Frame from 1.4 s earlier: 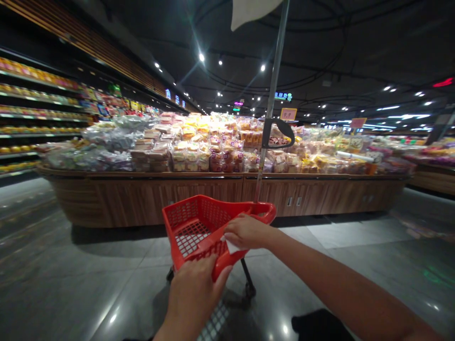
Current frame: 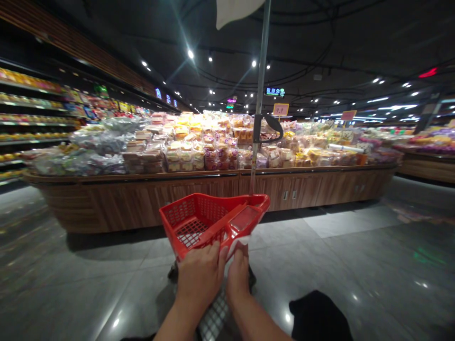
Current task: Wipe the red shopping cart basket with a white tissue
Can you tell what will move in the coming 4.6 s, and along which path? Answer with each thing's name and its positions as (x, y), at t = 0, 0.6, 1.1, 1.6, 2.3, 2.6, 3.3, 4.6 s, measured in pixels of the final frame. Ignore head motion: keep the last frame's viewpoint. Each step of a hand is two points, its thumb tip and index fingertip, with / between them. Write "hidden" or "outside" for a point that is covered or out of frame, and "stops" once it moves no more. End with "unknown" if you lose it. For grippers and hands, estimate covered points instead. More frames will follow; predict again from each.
red shopping cart: (210, 227) (209, 229) (209, 227) (213, 232) (213, 231) (214, 237) (218, 239) (213, 235)
white tissue: (234, 248) (254, 225) (244, 248) (267, 217) (234, 228) (223, 225) (245, 216) (246, 246)
left hand: (225, 250)/(219, 247) (225, 253)/(220, 252) (220, 251)/(216, 249) (220, 257)/(215, 259) (217, 252)/(212, 258) (214, 249)/(210, 257) (196, 244)/(196, 245) (229, 241)/(217, 222)
right hand: (242, 242)/(235, 234) (262, 215)/(253, 213) (250, 233)/(242, 232) (263, 235)/(260, 218) (240, 249)/(226, 238) (232, 237)/(217, 235) (249, 216)/(243, 218) (239, 219)/(240, 225)

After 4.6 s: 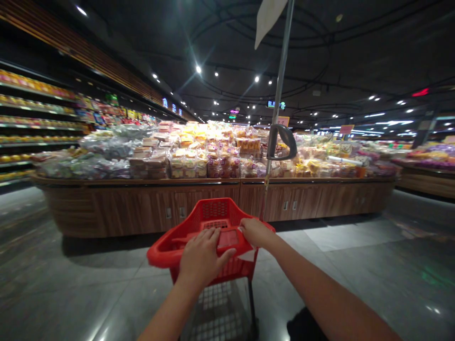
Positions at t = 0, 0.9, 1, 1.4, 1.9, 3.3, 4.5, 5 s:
red shopping cart: (217, 242) (218, 242) (217, 243) (218, 241) (218, 241) (215, 242) (211, 242) (207, 245)
white tissue: (248, 255) (241, 240) (250, 239) (243, 237) (244, 238) hidden (253, 238) (245, 256)
left hand: (232, 248)/(220, 229) (225, 248)/(218, 227) (224, 248)/(216, 228) (227, 247)/(219, 227) (227, 246)/(219, 227) (213, 250)/(208, 227) (238, 256)/(239, 243) (230, 269)/(233, 255)
right hand: (242, 227)/(242, 233) (242, 261)/(234, 259) (253, 258)/(245, 256) (244, 261)/(235, 257) (245, 260)/(237, 259) unknown

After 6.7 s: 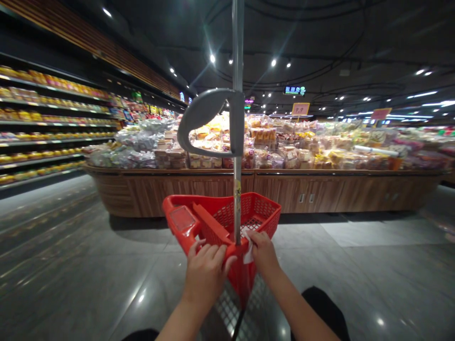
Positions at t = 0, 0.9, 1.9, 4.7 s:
red shopping cart: (227, 237) (245, 239) (248, 245) (250, 247)
white tissue: (248, 248) (249, 248) (220, 221) (224, 231)
left hand: (232, 254)/(228, 252) (215, 250)/(215, 244) (213, 255)/(207, 248) (214, 250)/(210, 247)
right hand: (253, 241)/(242, 232) (253, 252)/(242, 239) (222, 232)/(212, 234) (233, 243)/(216, 243)

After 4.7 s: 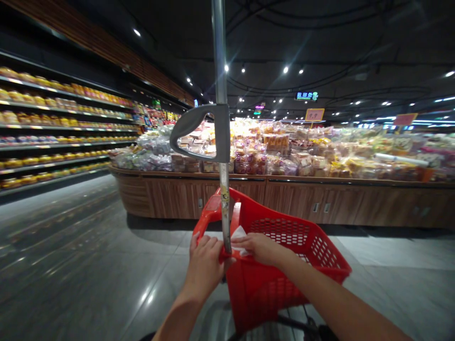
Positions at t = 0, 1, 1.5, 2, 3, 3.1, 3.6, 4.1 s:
white tissue: (239, 239) hidden hidden (274, 336) (268, 340) outside outside (264, 330)
right hand: (248, 252)/(231, 250) (276, 265)/(282, 274) (266, 240)/(267, 245) (268, 258)/(266, 264) (297, 303)/(287, 309) (292, 311)/(284, 308) (292, 299)/(291, 315) (286, 308)/(284, 305)

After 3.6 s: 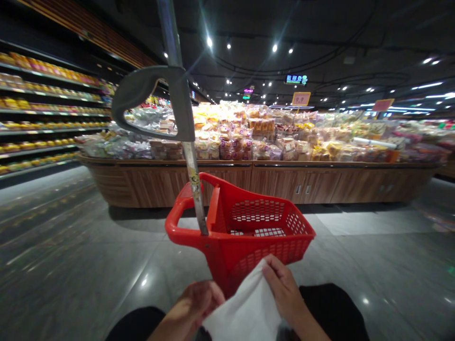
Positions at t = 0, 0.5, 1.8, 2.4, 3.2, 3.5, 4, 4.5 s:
white tissue: (247, 308) (236, 292) (246, 313) (241, 296) (240, 228) (229, 239) (231, 235) (231, 236)
left hand: (212, 285)/(224, 305) (235, 279)/(229, 291) (226, 305)/(228, 314) (241, 290)/(237, 300) (203, 237)/(199, 225) (207, 230)/(201, 237) stops
right hand: (261, 266)/(261, 278) (255, 273)/(256, 271) (263, 296)/(258, 306) (246, 289)/(248, 277) (248, 239)/(237, 227) (244, 251)/(229, 234) (240, 247)/(227, 230) (237, 246)/(227, 229)

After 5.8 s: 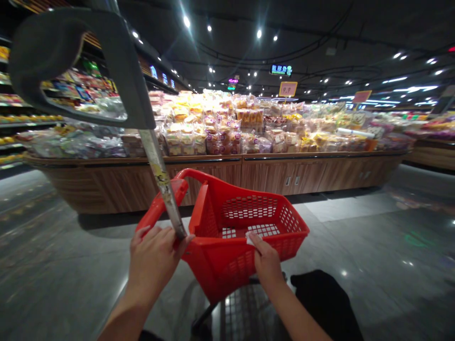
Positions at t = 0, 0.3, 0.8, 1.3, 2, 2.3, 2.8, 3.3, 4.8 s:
red shopping cart: (231, 232) (227, 233) (228, 234) (227, 234) (223, 236) (221, 233) (216, 232) (213, 231) (206, 229)
white tissue: (251, 238) (244, 240) (257, 241) (250, 243) (252, 242) (257, 243) (260, 245) (275, 245) (268, 262)
left hand: (186, 237)/(180, 242) (181, 236)/(172, 242) (178, 237)/(170, 241) (179, 237)/(173, 240) (235, 246)/(233, 238) (229, 242)/(227, 241) (220, 241)/(218, 242) (212, 240)/(210, 241) (244, 253)/(238, 251)
right hand: (256, 252)/(244, 233) (254, 253)/(241, 235) (264, 251)/(252, 234) (261, 254)/(250, 234) (263, 253)/(251, 234) (267, 255)/(255, 235) (272, 257)/(260, 237) (284, 258)/(273, 237) (280, 273)/(263, 255)

